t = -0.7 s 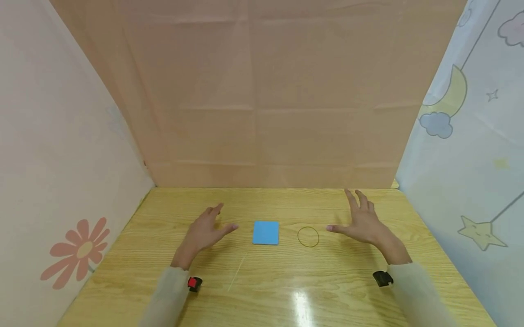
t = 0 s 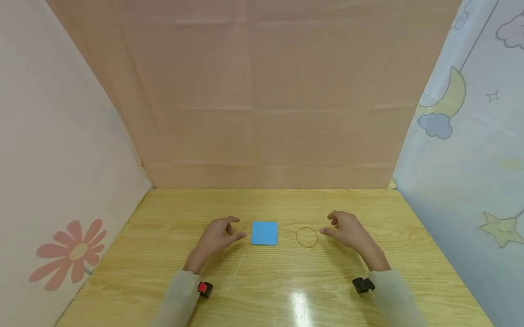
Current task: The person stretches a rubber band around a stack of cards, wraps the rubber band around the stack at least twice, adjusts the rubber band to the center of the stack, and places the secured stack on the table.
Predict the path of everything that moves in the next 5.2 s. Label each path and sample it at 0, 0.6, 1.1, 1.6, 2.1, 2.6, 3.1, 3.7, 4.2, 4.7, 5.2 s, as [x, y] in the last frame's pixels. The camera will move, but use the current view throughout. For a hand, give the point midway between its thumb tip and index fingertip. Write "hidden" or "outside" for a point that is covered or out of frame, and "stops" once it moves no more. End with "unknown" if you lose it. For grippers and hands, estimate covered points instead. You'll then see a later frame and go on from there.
left hand: [246, 230] [253, 234] [258, 233] [263, 231] [265, 227] [264, 229] stops
right hand: [330, 227] [323, 236] [322, 237] [317, 239] [320, 243] [320, 241] [320, 242] [317, 242] [324, 240] stops

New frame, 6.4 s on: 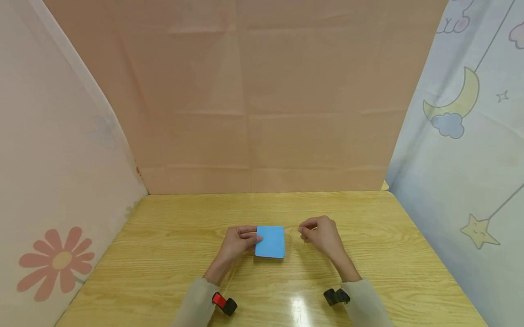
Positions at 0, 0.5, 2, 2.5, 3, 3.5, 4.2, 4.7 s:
stack of blue cards: [270, 242] [273, 244] [270, 238] [267, 234] [267, 231] stops
yellow rubber band: [295, 236] [292, 237] [283, 234] [280, 231] [278, 229] [276, 230] [273, 235] [274, 237]
right hand: [304, 232] [302, 230] [288, 238] [288, 243] [285, 249] [281, 253] [279, 268] [281, 269]

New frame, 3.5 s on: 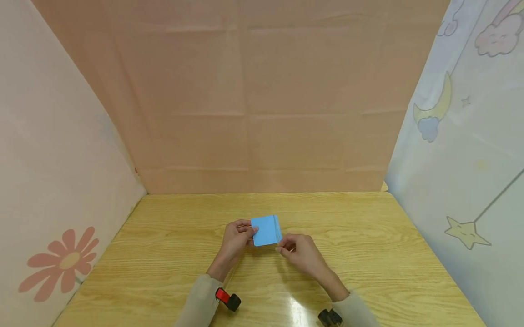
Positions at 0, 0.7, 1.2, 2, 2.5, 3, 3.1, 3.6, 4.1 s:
stack of blue cards: [266, 231] [264, 229] [266, 230] [271, 231] [268, 229] [268, 227] [269, 227] [275, 231] [283, 245]
yellow rubber band: [276, 231] [272, 236] [274, 237] [279, 238] [280, 236] [282, 230] [282, 229] [287, 234] [295, 247]
left hand: [259, 229] [257, 229] [258, 229] [263, 229] [261, 228] [261, 226] [261, 226] [269, 231] [276, 242]
right hand: [281, 253] [278, 269] [281, 270] [275, 263] [279, 247] [286, 243] [288, 243] [295, 246] [302, 241]

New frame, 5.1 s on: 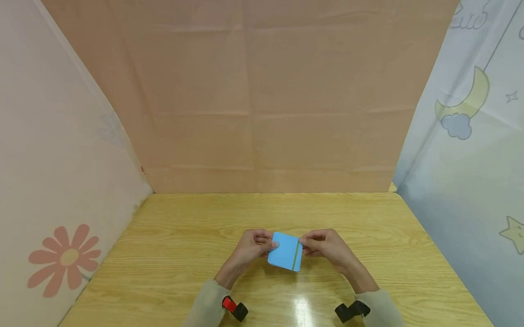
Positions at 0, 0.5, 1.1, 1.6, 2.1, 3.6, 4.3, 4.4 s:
stack of blue cards: [286, 252] [284, 249] [288, 251] [288, 253] [286, 257] [284, 260] stops
yellow rubber band: [296, 254] [294, 253] [299, 254] [298, 257] [296, 261] [292, 265] stops
left hand: [281, 247] [278, 243] [281, 250] [282, 252] [280, 255] stops
right hand: [304, 245] [301, 241] [304, 242] [303, 245] [302, 250] [297, 255] stops

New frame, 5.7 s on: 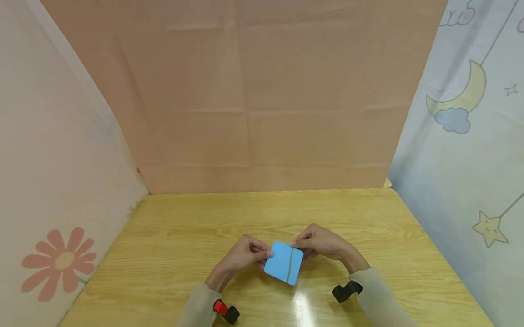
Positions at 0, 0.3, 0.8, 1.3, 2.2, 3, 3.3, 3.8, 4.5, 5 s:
stack of blue cards: [284, 263] [281, 261] [281, 259] [288, 265] [287, 260] [280, 243] [279, 241] [280, 241] [284, 230] [287, 225]
yellow rubber band: [290, 265] [288, 263] [287, 262] [291, 267] [292, 261] [284, 243] [283, 241] [284, 241] [288, 231] [291, 225]
left hand: [277, 258] [275, 257] [275, 256] [282, 259] [281, 256] [273, 243] [272, 242] [272, 242] [286, 240] [299, 242]
right hand: [294, 254] [296, 256] [290, 253] [290, 256] [292, 250] [296, 241] [296, 240] [296, 240] [302, 230] [305, 224]

